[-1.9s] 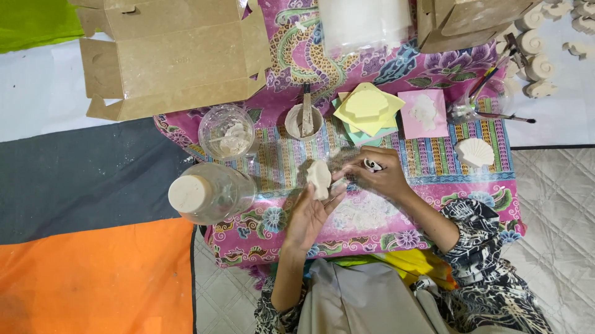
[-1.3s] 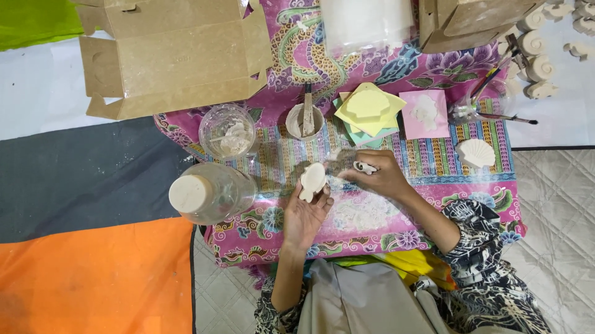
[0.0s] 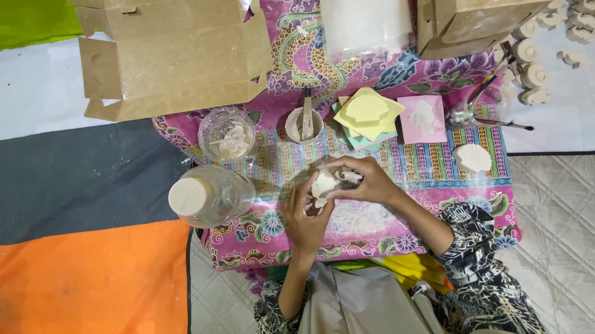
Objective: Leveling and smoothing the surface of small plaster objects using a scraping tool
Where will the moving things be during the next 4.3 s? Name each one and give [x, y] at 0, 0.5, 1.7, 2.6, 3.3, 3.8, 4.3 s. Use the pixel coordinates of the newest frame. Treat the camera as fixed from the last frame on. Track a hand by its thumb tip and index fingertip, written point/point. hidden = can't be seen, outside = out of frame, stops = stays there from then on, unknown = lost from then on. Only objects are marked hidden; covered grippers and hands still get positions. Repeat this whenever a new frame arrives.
white-handled scraping tool: [350, 175] [352, 169] [351, 165] [353, 173] [336, 177] [336, 172] [338, 178]
left hand: [329, 197]/[312, 175] [336, 198]/[318, 175] [339, 198]/[317, 173] [326, 194]/[302, 170] [329, 195]/[298, 171] [331, 194]/[303, 171] [331, 196]/[306, 172]
right hand: [326, 193]/[321, 165] [326, 182]/[328, 171] [329, 180]/[340, 176] [332, 180]/[326, 172] [337, 183]/[334, 172] [332, 180]/[337, 172] [331, 182]/[340, 177]

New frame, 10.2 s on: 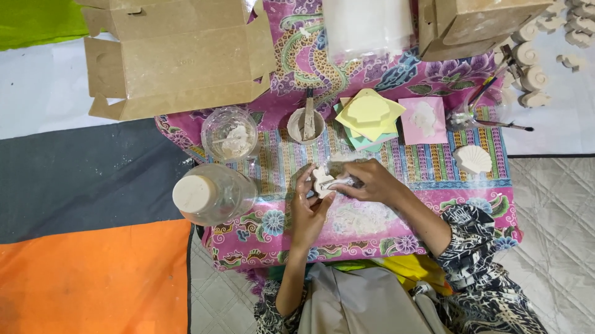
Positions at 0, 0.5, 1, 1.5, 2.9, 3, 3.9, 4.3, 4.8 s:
white-handled scraping tool: [341, 182] [340, 169] [339, 179] [339, 173] [341, 172] [344, 168] [348, 171] stops
right hand: [334, 187]/[341, 178] [337, 175]/[347, 169] [335, 181]/[344, 175] [334, 180]/[344, 174] [336, 177]/[344, 172] [338, 173]/[347, 167] [340, 175]/[351, 175] [343, 179]/[354, 174] [348, 176]/[345, 170]

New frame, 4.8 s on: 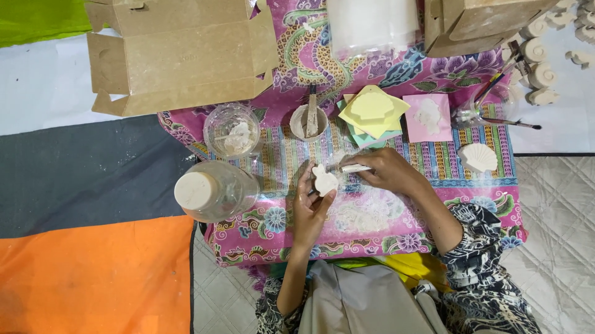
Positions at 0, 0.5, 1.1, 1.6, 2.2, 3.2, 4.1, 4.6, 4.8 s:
white-handled scraping tool: [353, 168] [352, 160] [349, 168] [353, 162] [349, 164] [350, 165] [370, 164] [357, 161] [361, 161]
left hand: [334, 192]/[311, 165] [339, 196]/[314, 165] [344, 199]/[318, 166] [344, 199]/[318, 167] [344, 199]/[320, 167] [338, 195]/[313, 164] [324, 189]/[312, 166] [323, 187]/[328, 168] [320, 190]/[328, 174]
right hand: [351, 173]/[348, 168] [330, 181]/[349, 178] [333, 190]/[349, 181] [335, 175]/[350, 175] [331, 184]/[349, 178] [341, 172]/[332, 157] [347, 169]/[352, 166] [337, 184]/[342, 169] [342, 168]/[340, 163]

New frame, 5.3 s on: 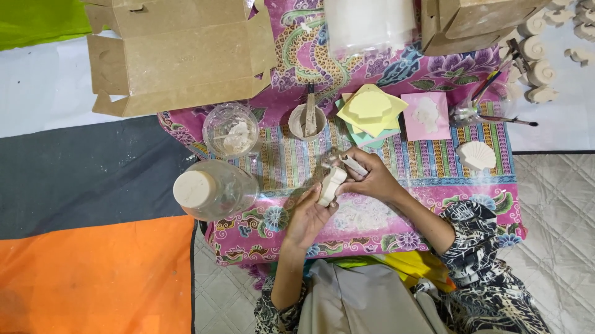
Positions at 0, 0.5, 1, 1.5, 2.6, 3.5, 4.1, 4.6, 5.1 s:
small white fish-shaped plaster piece: [331, 186] [328, 174] [337, 174] [322, 177] [330, 179] outside hidden hidden hidden
white-handled scraping tool: [353, 164] [365, 154] [364, 164] [362, 170] [352, 181] outside outside [400, 36] [487, 184]
left hand: [316, 188]/[327, 180] [326, 187]/[318, 170] [309, 182]/[317, 179] [318, 189]/[313, 170] [327, 191]/[327, 179] [332, 195]/[334, 191] [329, 190]/[331, 185] [320, 186]/[334, 193] [322, 193]/[334, 195]
right hand: [333, 189]/[338, 166] [344, 164]/[344, 156] [345, 173]/[344, 158] [345, 190]/[339, 146] [334, 191]/[334, 167] outside unknown

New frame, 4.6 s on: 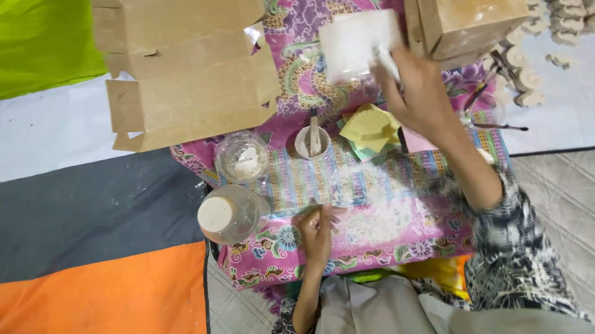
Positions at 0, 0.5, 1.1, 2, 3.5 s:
white-handled scraping tool: [387, 63] [486, 187] [480, 179] [353, 198] [370, 178]
white scallop-shell plaster piece: [484, 156] [484, 156] [475, 168] [337, 189] [345, 194]
left hand: [327, 204]/[341, 209] [330, 210]/[341, 212] [330, 211]/[338, 210] [336, 192]/[330, 195] [341, 201]/[332, 187]
right hand: [375, 71]/[378, 66] [455, 183]/[492, 171] [457, 181]/[489, 159] [338, 203]/[334, 174] [348, 190]/[343, 187]

